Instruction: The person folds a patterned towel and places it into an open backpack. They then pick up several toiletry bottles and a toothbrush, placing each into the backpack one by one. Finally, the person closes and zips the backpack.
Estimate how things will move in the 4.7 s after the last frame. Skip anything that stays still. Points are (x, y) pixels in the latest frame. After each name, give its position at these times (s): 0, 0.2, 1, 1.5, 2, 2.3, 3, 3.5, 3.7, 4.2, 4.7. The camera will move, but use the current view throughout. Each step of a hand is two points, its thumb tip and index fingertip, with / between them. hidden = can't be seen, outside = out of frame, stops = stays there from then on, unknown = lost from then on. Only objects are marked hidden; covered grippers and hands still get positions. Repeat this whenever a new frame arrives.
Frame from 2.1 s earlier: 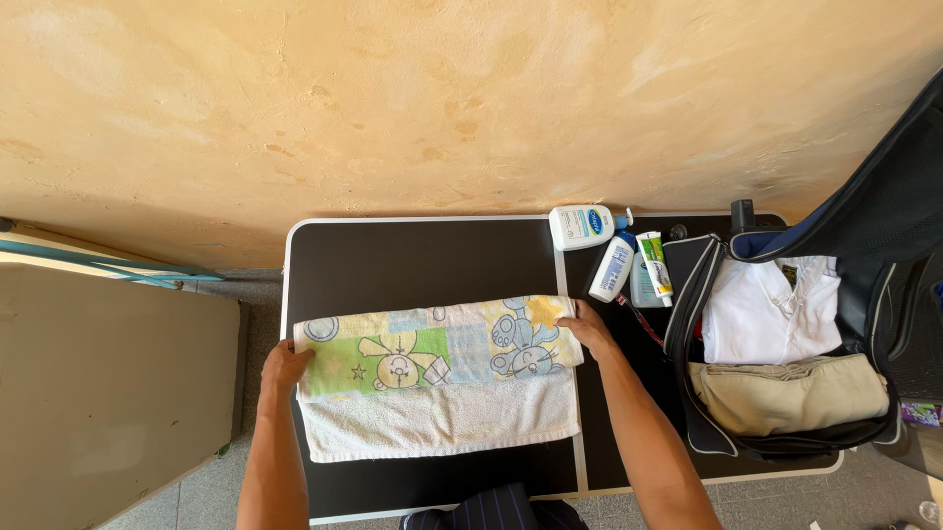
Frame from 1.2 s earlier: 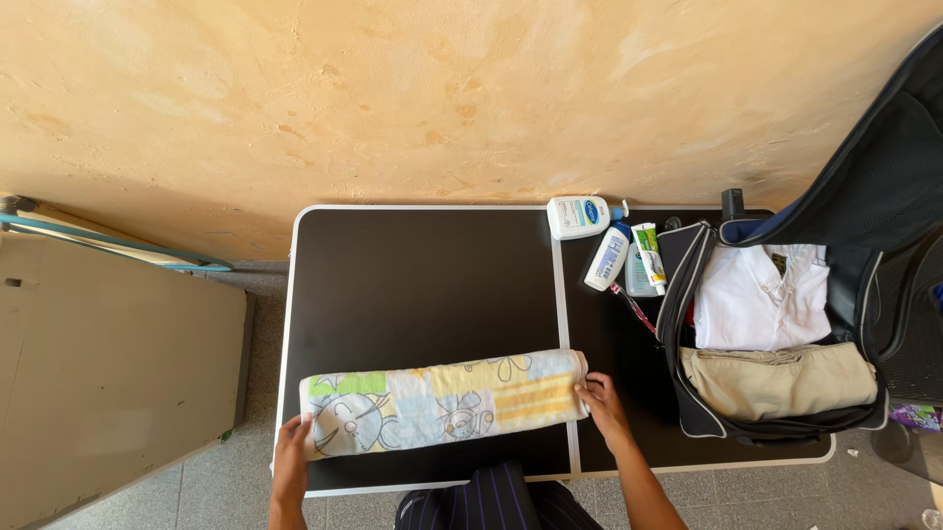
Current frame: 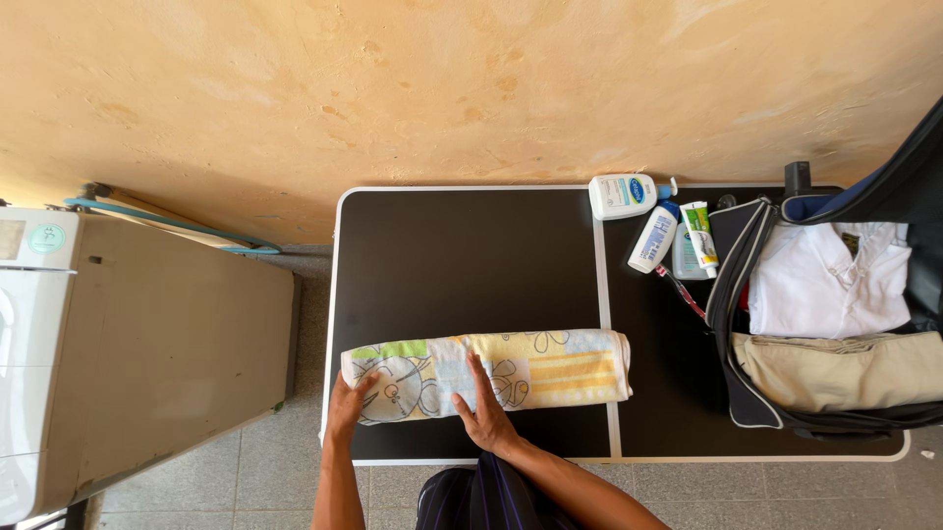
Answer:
patterned towel: (486, 374) (484, 378) (561, 368) (554, 373) (562, 366) (561, 363) (550, 365) (544, 363) (540, 367) (544, 344) (578, 353)
left hand: (376, 374)/(365, 364) (376, 375)/(368, 362) (553, 386)/(526, 362) (624, 426)/(618, 410) (551, 387)/(542, 348) (559, 382)/(552, 345) (538, 375)/(495, 331) (518, 356)/(483, 348) (516, 358)/(498, 352) (458, 318)/(475, 308) (492, 331)/(507, 324)
right hand: (454, 397)/(470, 355) (464, 381)/(468, 356) (551, 353)/(521, 362) (605, 360)/(594, 353) (573, 363)/(583, 334) (564, 359)/(583, 328) (574, 352)/(620, 331) (571, 357)/(624, 347) (585, 351)/(613, 349) (635, 335)/(637, 322) (671, 336)/(671, 318)

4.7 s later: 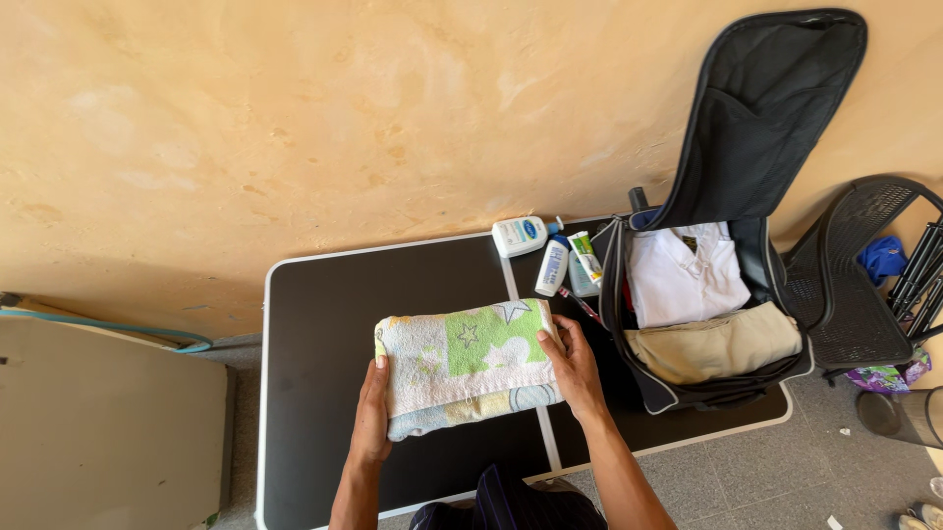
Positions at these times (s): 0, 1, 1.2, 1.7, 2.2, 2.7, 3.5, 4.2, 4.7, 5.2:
patterned towel: (467, 367) (736, 328) (725, 329) (719, 345) stops
left hand: (382, 361)/(405, 355) (702, 325)/(671, 322) (702, 333)/(656, 320) (697, 371)/(637, 335) (694, 386)/(638, 343) (726, 322)/(682, 309) (736, 356)/(695, 314) (706, 380)/(693, 335) (697, 394)/(681, 363) (735, 348)/(714, 310)
right hand: (539, 334)/(545, 321) (785, 303)/(779, 291) (764, 328)/(773, 292) (772, 367)/(765, 312) (767, 369)/(767, 318) (714, 313)/(698, 298) (716, 313)/(709, 310) (766, 381)/(741, 308) (777, 384)/(758, 334) (815, 331)/(822, 288)

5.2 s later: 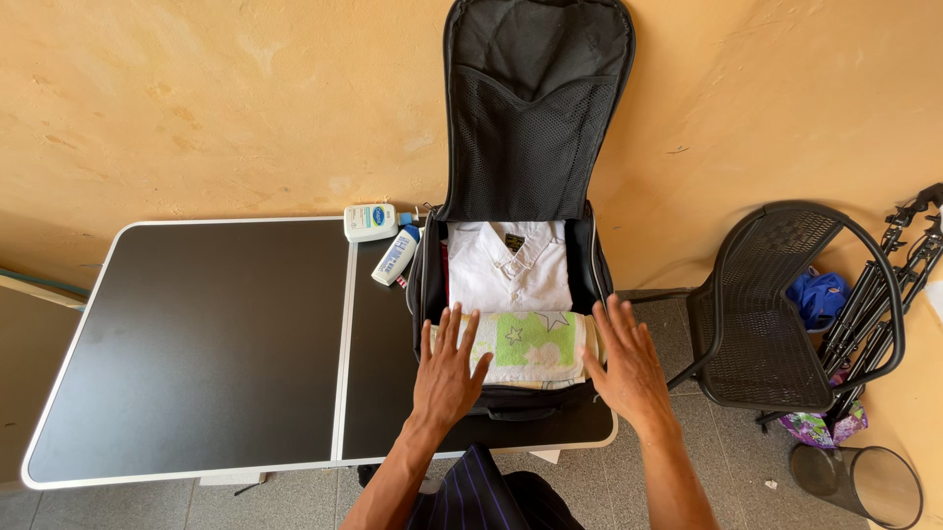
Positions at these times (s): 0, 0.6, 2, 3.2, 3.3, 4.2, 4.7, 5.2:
white shampoo bottle with blue cap: (395, 256) (395, 256) (395, 256) (386, 264) (378, 277) (272, 337) (233, 311) (229, 314)
left hand: (489, 354)/(474, 312) (456, 350)/(434, 299) (308, 425)/(302, 364) (316, 431)/(305, 371) (312, 430)/(303, 370) (256, 338)/(296, 345) (210, 310)/(260, 310) (206, 309)/(264, 315)
right hand: (582, 349)/(602, 304) (512, 338)/(541, 293) (320, 410)/(334, 364) (362, 303)/(371, 271) (356, 317)/(366, 290) (262, 345)/(286, 321) (226, 317)/(250, 294) (220, 318)/(248, 290)

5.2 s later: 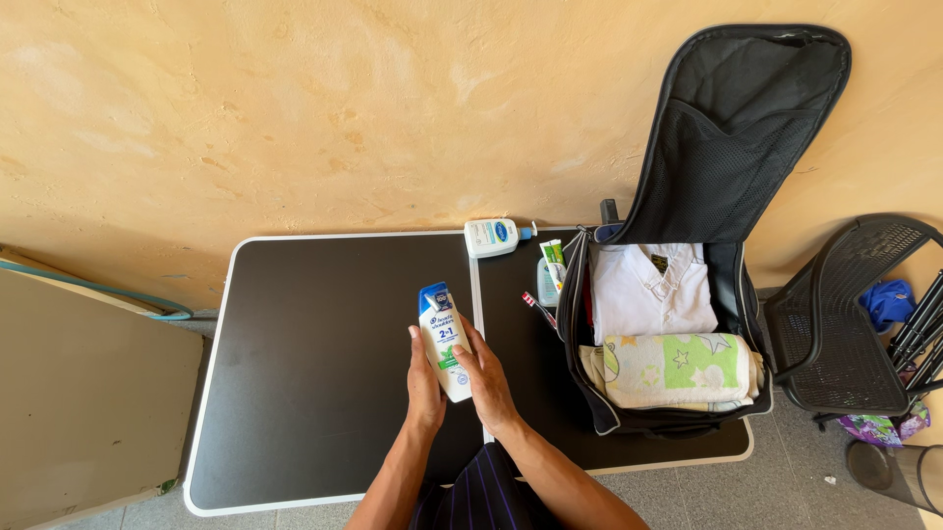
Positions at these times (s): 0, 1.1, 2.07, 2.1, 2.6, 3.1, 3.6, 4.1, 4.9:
white shampoo bottle with blue cap: (445, 342) (467, 335) (445, 355) (447, 354) (459, 348) (464, 356) (470, 344) (460, 355) (451, 372)
left hand: (414, 335)/(456, 340) (404, 339)/(432, 367) (424, 294)/(470, 303) (423, 294)/(468, 303) (415, 305)/(455, 290) (453, 303)/(448, 307) (424, 305)/(461, 310) (420, 309)/(473, 321) (417, 306)/(468, 322)
right hand: (458, 347)/(456, 317) (525, 322)/(514, 300) (443, 433)/(451, 385) (444, 432)/(451, 382) (492, 368)/(469, 346) (509, 368)/(452, 376) (485, 390)/(480, 359) (458, 404)/(472, 360) (473, 395)/(441, 400)

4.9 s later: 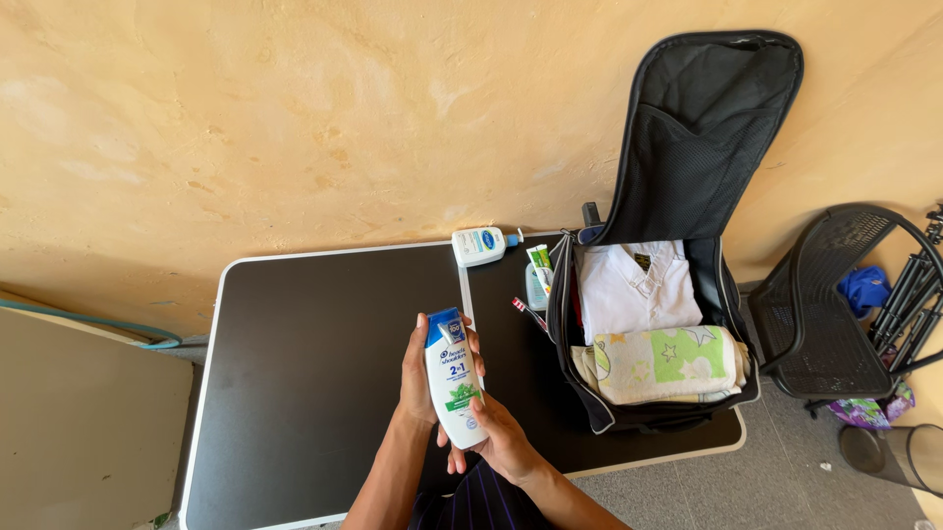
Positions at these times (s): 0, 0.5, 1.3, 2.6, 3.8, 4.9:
white shampoo bottle with blue cap: (455, 377) (528, 356) (635, 289) (609, 288) (603, 295) (603, 295)
left hand: (417, 315)/(467, 327) (502, 330)/(542, 334) (623, 300)/(616, 288) (597, 300)/(581, 293) (536, 298)/(525, 281) (467, 370)/(463, 360)
right hand: (478, 397)/(446, 406) (540, 378)/(523, 369) (641, 307)/(645, 282) (631, 303)/(635, 278) (541, 311)/(553, 273) (499, 327)/(518, 299)

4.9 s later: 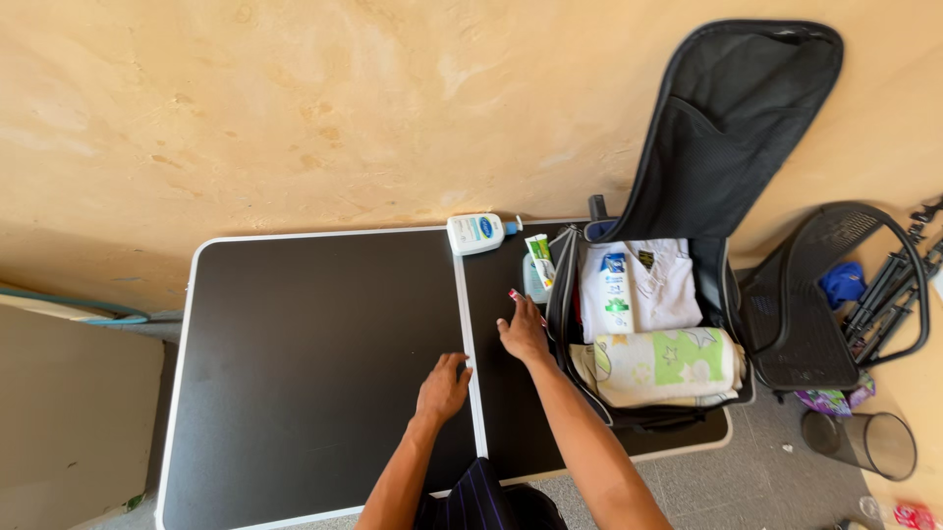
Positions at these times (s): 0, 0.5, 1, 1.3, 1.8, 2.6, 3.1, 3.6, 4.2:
clear Cetaphil pump bottle with teal collar: (535, 278) (530, 263) (515, 281) (501, 293) (462, 336) (439, 353) (465, 319) (493, 304) (501, 322)
green and white toothpaste tube: (541, 259) (542, 254) (527, 265) (505, 279) (464, 323) (474, 347) (495, 373) stops
red and black toothbrush: (522, 302) (514, 302) (504, 303) (495, 314) (530, 337) stops
left hand: (470, 368)/(465, 356) (442, 409)/(438, 403) (454, 391)/(451, 387) (457, 393)/(455, 388) (451, 365)/(434, 354) (433, 372)/(432, 373) (457, 343)/(456, 340) (482, 326)/(477, 317) (467, 327)/(485, 309)
right hand: (500, 321)/(521, 293) (518, 277)/(551, 258) (515, 291)/(532, 264) (501, 307)/(511, 278) (470, 353)/(472, 322) (473, 380)/(482, 351) (481, 333)/(484, 306) (508, 325)/(509, 291) (526, 322)/(513, 292)

